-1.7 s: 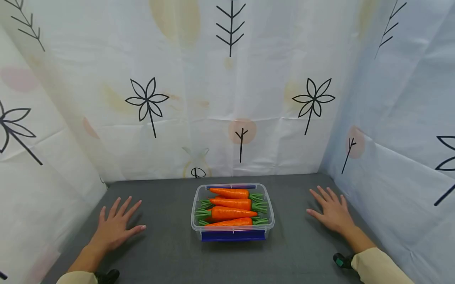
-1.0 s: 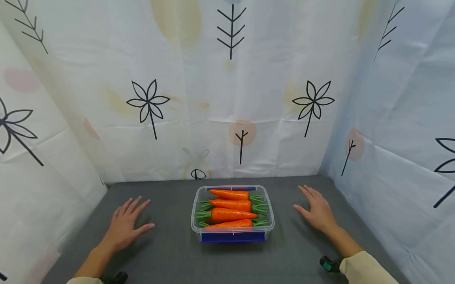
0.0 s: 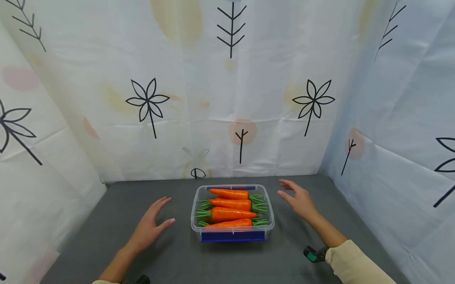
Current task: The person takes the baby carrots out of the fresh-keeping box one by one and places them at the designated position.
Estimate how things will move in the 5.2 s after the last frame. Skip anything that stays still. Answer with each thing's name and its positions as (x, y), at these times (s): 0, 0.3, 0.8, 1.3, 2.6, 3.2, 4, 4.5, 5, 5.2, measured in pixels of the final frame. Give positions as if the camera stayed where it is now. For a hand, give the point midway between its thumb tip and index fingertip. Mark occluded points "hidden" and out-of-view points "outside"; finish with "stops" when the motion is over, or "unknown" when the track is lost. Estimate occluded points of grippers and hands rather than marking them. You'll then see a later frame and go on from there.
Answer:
orange carrot with green top: (235, 204) (235, 204) (235, 204) (235, 204) (234, 197) (250, 177) (270, 186) (274, 192) stops
left hand: (170, 210) (176, 210) (185, 209) (193, 209) stops
right hand: (279, 187) (272, 185) (255, 188) (242, 196) (239, 197) (256, 181) (276, 189) (279, 195) (280, 193) (281, 189)

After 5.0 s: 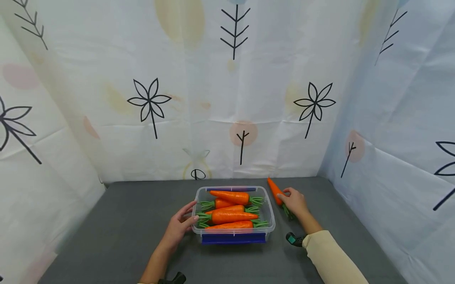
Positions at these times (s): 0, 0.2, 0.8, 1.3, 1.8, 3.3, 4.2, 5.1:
orange carrot with green top: (229, 217) (229, 217) (229, 217) (229, 217) (229, 217) (231, 214) (253, 194) (279, 184)
right hand: (280, 195) (282, 191) (277, 180) (257, 173) (234, 187) (230, 213) (253, 195) (281, 182)

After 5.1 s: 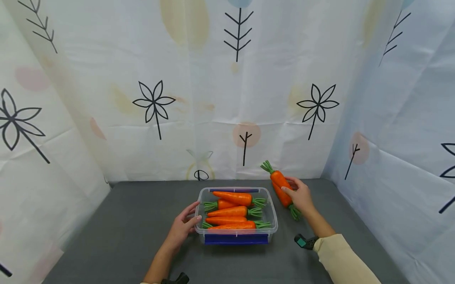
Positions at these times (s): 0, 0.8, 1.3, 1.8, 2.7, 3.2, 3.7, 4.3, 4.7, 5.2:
orange carrot with green top: (282, 185) (292, 189) (294, 193) stops
right hand: (283, 183) (297, 192) (298, 195) (300, 192) (277, 168) (253, 170) (239, 191) (237, 196) (234, 197) (233, 198)

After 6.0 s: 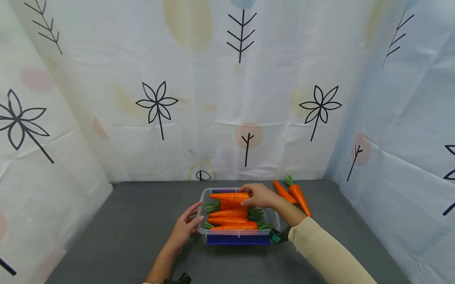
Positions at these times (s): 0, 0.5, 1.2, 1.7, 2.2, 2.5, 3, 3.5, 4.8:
orange carrot with green top: (235, 198) (249, 188) (281, 182) (301, 189) (312, 196) (312, 199) stops
right hand: (239, 199) (254, 190) (286, 187) (305, 195) (316, 202) (316, 204) (315, 202) (310, 192) (246, 201)

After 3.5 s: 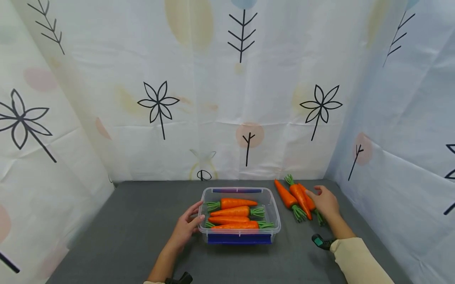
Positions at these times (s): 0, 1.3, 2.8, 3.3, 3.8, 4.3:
orange carrot with green top: (241, 226) (241, 226) (241, 226) (240, 226) (244, 208) (261, 187)
right hand: (310, 191) (247, 200) (240, 222) (241, 223) (248, 205) (266, 187)

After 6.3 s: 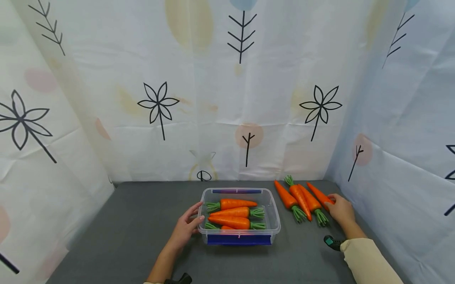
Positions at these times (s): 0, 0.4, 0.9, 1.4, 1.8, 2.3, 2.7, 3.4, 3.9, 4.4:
left hand: (201, 210) (201, 210) (201, 210) (201, 211) (201, 211) (201, 211) (201, 210) (216, 201) (229, 196) (232, 201)
right hand: (328, 201) (328, 200) (325, 201) (326, 196) (315, 190) (291, 195) (278, 198) (271, 203) stops

